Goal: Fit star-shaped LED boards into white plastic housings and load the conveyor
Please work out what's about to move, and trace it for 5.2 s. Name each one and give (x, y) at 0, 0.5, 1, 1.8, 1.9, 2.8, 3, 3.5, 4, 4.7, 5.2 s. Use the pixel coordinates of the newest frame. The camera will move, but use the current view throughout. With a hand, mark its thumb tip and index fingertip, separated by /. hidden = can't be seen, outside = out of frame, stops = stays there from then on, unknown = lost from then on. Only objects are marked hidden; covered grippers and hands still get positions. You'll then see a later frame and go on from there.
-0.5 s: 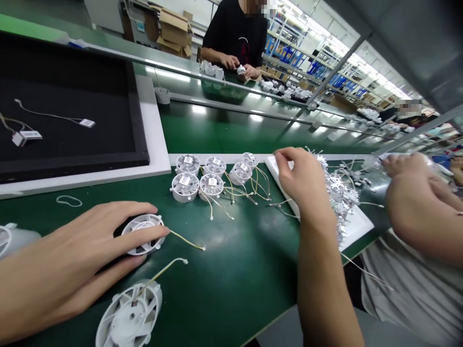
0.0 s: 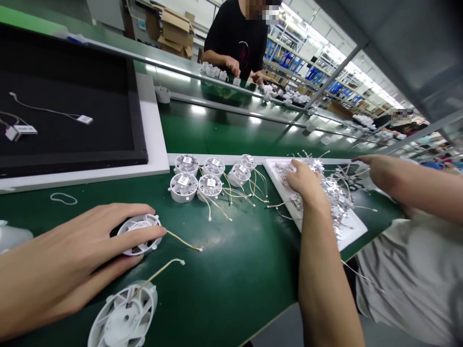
white round housing with yellow wire: hidden hidden hidden (140, 235) (139, 236) (122, 251) (122, 251) (122, 251) (122, 251) hidden hidden
star-shaped LED board with wire: hidden hidden (295, 144) (286, 169) (282, 169) (138, 234) (129, 234) (137, 236) (138, 234) (133, 230) (128, 232)
star-shaped LED board with wire: hidden hidden hidden (259, 207) (246, 222) hidden hidden hidden hidden hidden hidden
right hand: (281, 170)/(286, 162) (281, 170)/(280, 166) (291, 150)/(288, 144) (279, 178)/(283, 171) (275, 178)/(277, 169) (140, 254)/(134, 227) (136, 254)/(146, 218) (132, 241)/(141, 221) (132, 242)/(128, 232) (128, 240)/(130, 229) (129, 254)/(124, 219)

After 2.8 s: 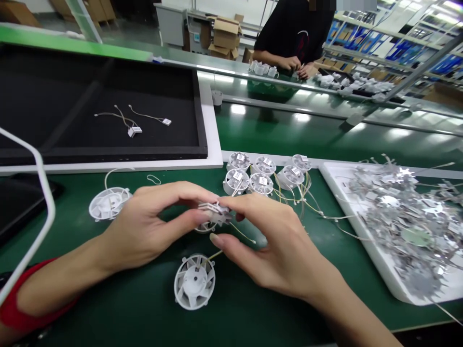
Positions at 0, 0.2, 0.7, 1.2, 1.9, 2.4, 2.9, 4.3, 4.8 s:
star-shaped LED board with wire: (216, 212) (210, 210) (217, 213) (217, 211) (215, 207) (215, 208) (213, 212) (205, 211) (204, 214)
left hand: (211, 213)/(219, 205) (208, 206)/(207, 202) (205, 211)/(201, 223) (210, 208)/(199, 226) (219, 209)/(205, 223) (229, 223)/(222, 216) (217, 225)/(226, 212) (211, 223)/(210, 201) (208, 227)/(208, 203)
right hand: (217, 228)/(211, 206) (213, 227)/(218, 201) (215, 216)/(222, 202) (213, 217)/(214, 208) (211, 215)/(216, 206) (217, 225)/(219, 196) (241, 206)/(226, 213) (219, 208)/(224, 220) (214, 211)/(221, 223)

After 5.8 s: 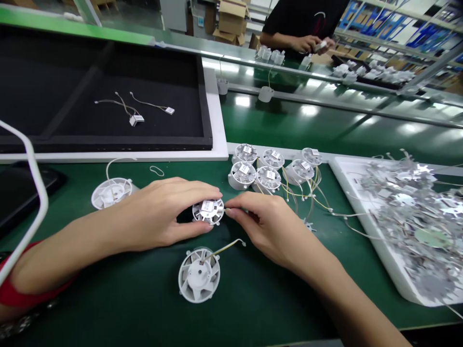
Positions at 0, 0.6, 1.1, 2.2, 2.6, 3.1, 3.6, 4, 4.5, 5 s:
white round housing with yellow wire: (208, 212) (208, 212) (208, 207) (205, 173) stops
white round housing with yellow wire: (113, 194) (113, 194) (113, 194) (157, 214) (169, 220) (199, 224) (197, 215) (196, 218) (202, 222) (198, 224)
star-shaped LED board with wire: (208, 209) (208, 209) (209, 197) (205, 169) stops
left hand: (215, 224)/(221, 196) (212, 221)/(220, 201) (211, 210)/(217, 192) unknown
right hand: (229, 209)/(221, 214) (243, 213)/(234, 228) (239, 206)/(227, 210) (250, 195)/(248, 200) (217, 229)/(211, 215) (224, 216)/(221, 220) (219, 233)/(220, 242) (232, 225)/(232, 233) (238, 225)/(242, 243) (308, 203)/(305, 200)

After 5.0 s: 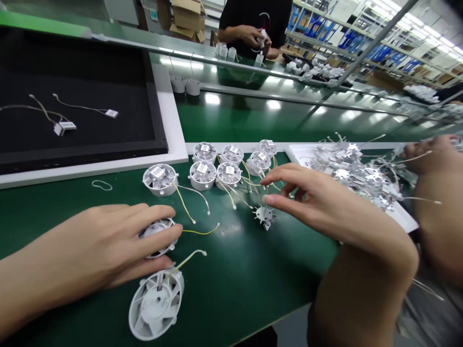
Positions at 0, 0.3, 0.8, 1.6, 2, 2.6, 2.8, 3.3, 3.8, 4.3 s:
star-shaped LED board with wire: (264, 216) (258, 211) (156, 233) (158, 229) (169, 226) (165, 225) (162, 228) (167, 235) (167, 223) (165, 218)
left hand: (165, 246)/(171, 236) (162, 250)/(181, 227) (169, 260)/(177, 207) (168, 253)/(166, 205) (154, 225)/(160, 228) (163, 227)/(169, 208) (161, 237)/(164, 211) (162, 237)/(171, 216) (168, 233)/(177, 207) (166, 221)/(176, 198)
right hand: (263, 193)/(261, 190) (265, 198)/(264, 218) (202, 201)/(182, 200) (166, 239)/(171, 218) (165, 240)/(173, 223) (164, 244)/(167, 227) (177, 239)/(165, 214) (180, 223)/(183, 244) (186, 214)/(187, 234) (175, 221)/(179, 234)

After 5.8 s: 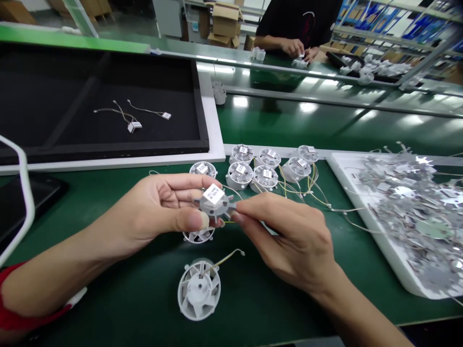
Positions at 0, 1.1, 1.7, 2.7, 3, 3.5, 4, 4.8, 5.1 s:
star-shaped LED board with wire: (216, 203) (216, 210) (214, 210) (202, 219) (209, 219) (210, 210) (217, 204) (206, 208) (198, 221)
left hand: (220, 221)/(225, 186) (224, 208)/(224, 195) (222, 208)/(221, 195) (211, 230)/(210, 212) (214, 249)/(214, 207) (206, 210)/(217, 203) (217, 224)/(220, 200) (211, 220)/(213, 199) (201, 237)/(204, 208)
right hand: (236, 212)/(225, 218) (219, 216)/(218, 228) (210, 226)/(220, 228) (216, 218)/(214, 230) (218, 213)/(219, 225) (225, 210)/(223, 211) (236, 206)/(230, 213) (230, 209)/(217, 208) (220, 217)/(212, 220)

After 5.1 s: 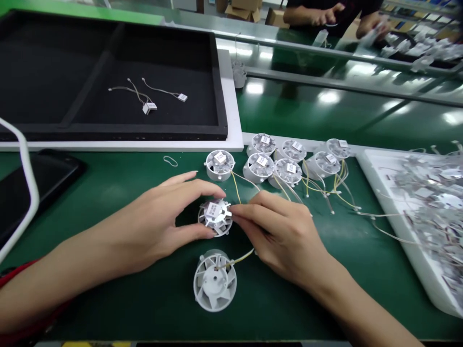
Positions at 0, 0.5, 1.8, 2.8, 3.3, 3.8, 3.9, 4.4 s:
left hand: (221, 231)/(223, 200) (213, 228)/(225, 206) (214, 227)/(229, 206) (213, 229)/(224, 205) (217, 236)/(226, 205) (219, 238)/(228, 209) (216, 235)/(227, 214) (214, 245)/(227, 199)
right hand: (240, 211)/(229, 213) (240, 215)/(230, 215) (247, 218)/(225, 216) (245, 219)/(225, 216) (250, 214)/(239, 224) (258, 211)/(240, 227) (257, 212)/(241, 227) (243, 227)/(225, 209)

